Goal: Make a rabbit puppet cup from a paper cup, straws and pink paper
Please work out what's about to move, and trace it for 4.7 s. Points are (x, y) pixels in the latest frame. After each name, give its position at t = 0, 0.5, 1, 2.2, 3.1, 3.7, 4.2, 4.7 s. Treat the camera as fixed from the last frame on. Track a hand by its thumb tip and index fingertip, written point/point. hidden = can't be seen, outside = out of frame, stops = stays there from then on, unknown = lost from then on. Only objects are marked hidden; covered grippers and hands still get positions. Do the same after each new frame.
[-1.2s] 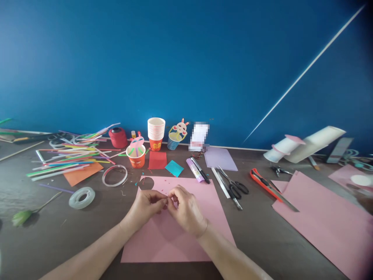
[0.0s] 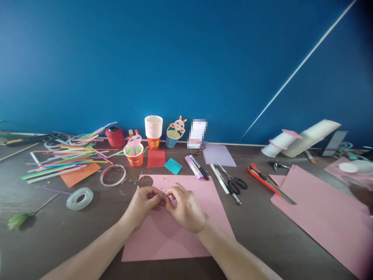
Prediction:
left hand: (164, 193)/(165, 198) (165, 197)/(167, 201) (166, 197)/(166, 202) (164, 198)/(165, 202) (164, 199)/(163, 202) (163, 198)/(164, 201) (162, 200)/(164, 203) (161, 191)/(163, 195)

